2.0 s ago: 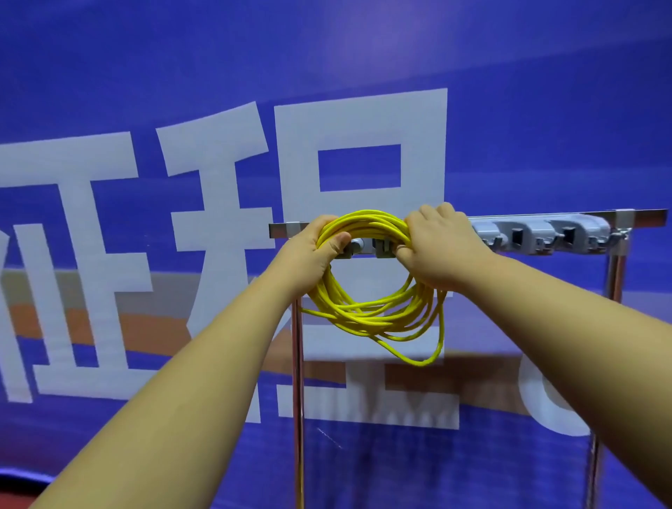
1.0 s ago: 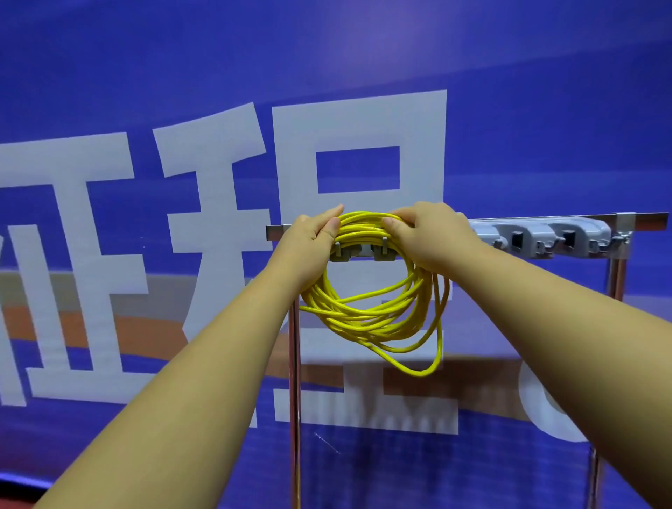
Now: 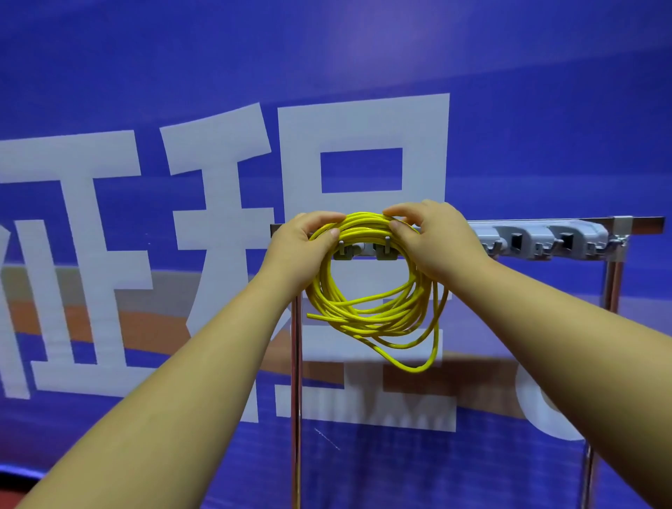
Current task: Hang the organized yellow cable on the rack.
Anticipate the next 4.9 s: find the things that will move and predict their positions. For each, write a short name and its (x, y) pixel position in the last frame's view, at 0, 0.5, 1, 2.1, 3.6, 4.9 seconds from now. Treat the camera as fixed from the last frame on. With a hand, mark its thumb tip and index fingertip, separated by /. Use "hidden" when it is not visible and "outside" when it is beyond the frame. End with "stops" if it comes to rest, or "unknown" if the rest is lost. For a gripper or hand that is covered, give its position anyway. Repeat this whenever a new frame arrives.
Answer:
left hand: (333, 226)/(342, 214) (326, 219)/(334, 212) (332, 232)/(332, 212) (333, 227)/(336, 226) (330, 252)/(329, 218) (315, 211)/(315, 201)
right hand: (391, 217)/(385, 209) (398, 215)/(384, 214) (391, 232)/(384, 204) (393, 212)/(402, 211) (384, 248)/(374, 205) (418, 192)/(417, 209)

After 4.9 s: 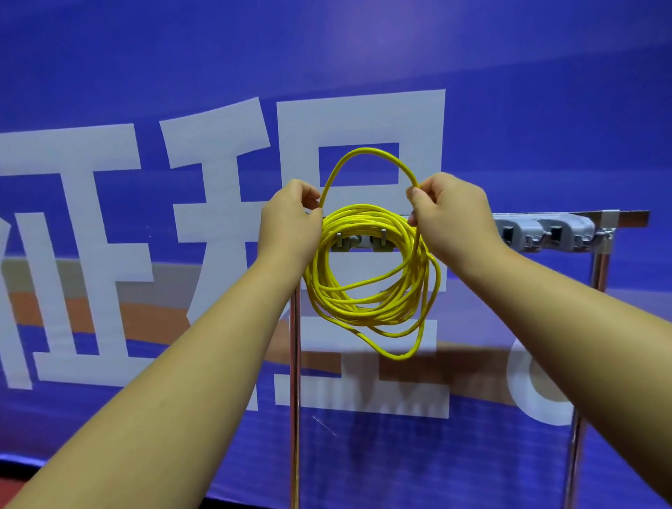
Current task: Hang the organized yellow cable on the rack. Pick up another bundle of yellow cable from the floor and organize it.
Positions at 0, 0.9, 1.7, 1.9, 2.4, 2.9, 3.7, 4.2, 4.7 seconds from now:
left hand: (314, 204)/(313, 194) (328, 240)/(326, 192) (308, 250)/(323, 212) (307, 242)/(323, 210) (316, 241)/(319, 221) (312, 274)/(303, 258) outside outside outside
right hand: (413, 186)/(412, 202) (412, 198)/(419, 204) (404, 222)/(415, 219) (412, 220)/(415, 221) (406, 232)/(417, 227) (410, 260)/(419, 250) outside outside outside

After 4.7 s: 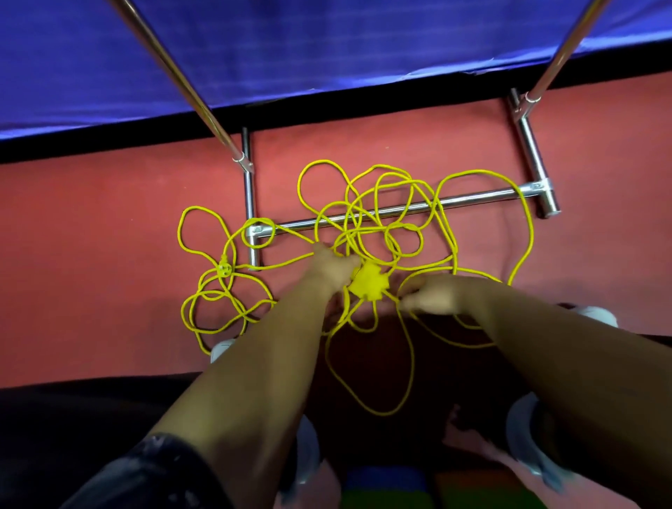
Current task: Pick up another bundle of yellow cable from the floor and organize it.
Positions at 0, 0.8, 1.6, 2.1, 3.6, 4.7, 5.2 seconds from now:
yellow extension cord with plug and socket: (355, 264) (349, 259) (354, 259) (357, 263) (434, 416) (433, 313) (441, 327)
left hand: (359, 260)/(332, 256) (296, 287)/(293, 272) (295, 279)/(273, 266) (309, 297)/(302, 277) outside outside outside
right hand: (401, 306)/(403, 306) (423, 245)/(432, 255) (403, 265)/(413, 257) (405, 269)/(412, 263) outside (519, 24)/(497, 90) (488, 2)/(503, 49)

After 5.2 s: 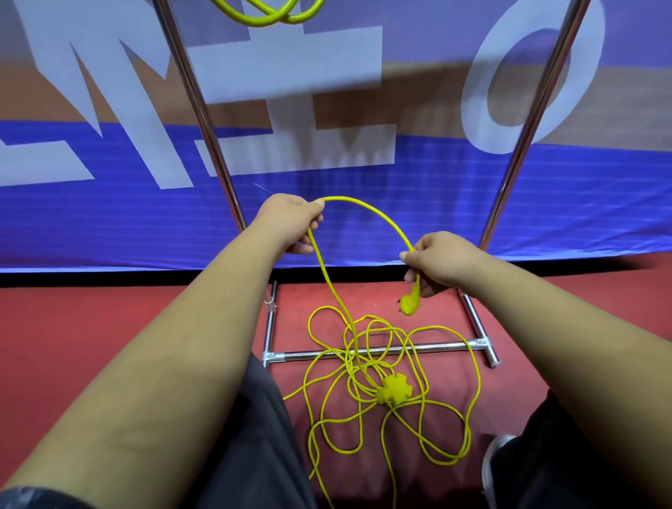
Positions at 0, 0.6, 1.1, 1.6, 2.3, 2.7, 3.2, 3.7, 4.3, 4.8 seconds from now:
left hand: (321, 200)/(321, 220) (323, 225)/(322, 206) (323, 217)/(327, 210) (318, 236)/(320, 238) (376, 238)/(378, 248) (393, 243)/(390, 256) (399, 337)/(400, 334) (333, 315)/(329, 316) (340, 250)/(351, 243) (356, 264)/(354, 260)
right hand: (403, 254)/(411, 270) (412, 255)/(388, 250) (363, 278)/(375, 288) (366, 256)/(367, 262) (412, 231)/(403, 246) (405, 214)/(388, 240) (424, 204)/(412, 216) (430, 190)/(408, 206) (389, 220)/(389, 234) (388, 222)/(397, 231)

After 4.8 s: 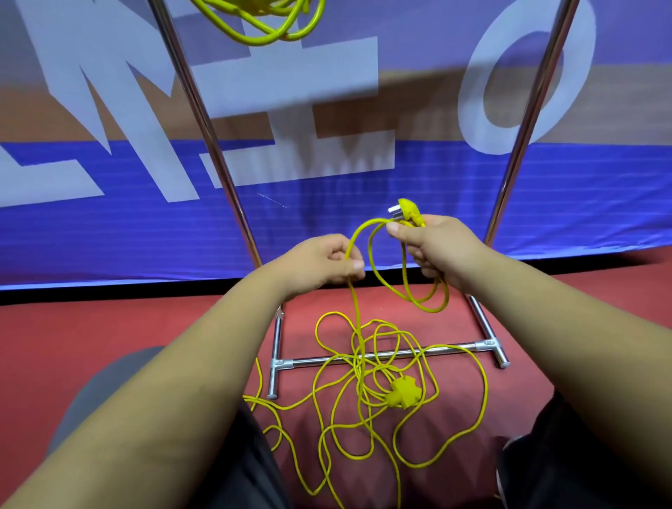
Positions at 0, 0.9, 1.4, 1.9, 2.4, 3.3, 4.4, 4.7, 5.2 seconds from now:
left hand: (360, 267)/(358, 264) (322, 228)/(329, 233) (391, 295)/(379, 281) (399, 271)/(390, 265) (336, 244)/(340, 259) (357, 252)/(355, 252) (376, 368)/(383, 330) (391, 378)/(396, 383) (326, 376)/(335, 378)
right hand: (390, 225)/(399, 234) (414, 235)/(408, 245) (393, 220)/(386, 241) (394, 220)/(384, 247) (409, 228)/(399, 239) (381, 254)/(380, 266) (388, 221)/(394, 217) (397, 192)/(393, 204) (423, 208)/(415, 216)

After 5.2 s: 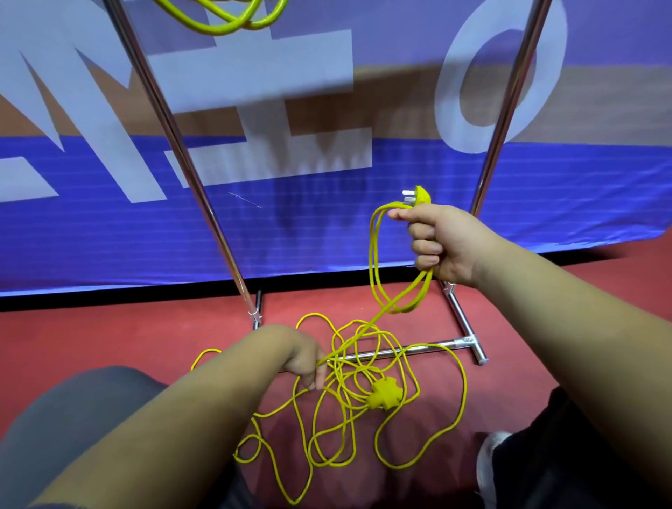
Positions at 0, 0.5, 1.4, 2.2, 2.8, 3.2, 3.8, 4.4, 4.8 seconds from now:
left hand: (305, 384)/(314, 385) (276, 382)/(290, 399) (347, 249)/(349, 251) (348, 246)/(348, 270) (356, 324)/(385, 310) (286, 295)/(286, 299) (313, 228)/(318, 237) (316, 251)/(319, 249) (319, 227)/(332, 209)
right hand: (401, 210)/(392, 218) (414, 210)/(411, 217) (394, 237)/(386, 245) (374, 252)/(377, 254) (386, 241)/(386, 241) (415, 239)/(410, 243) (412, 232)/(407, 237) (385, 254)/(382, 273) (388, 250)/(378, 276)

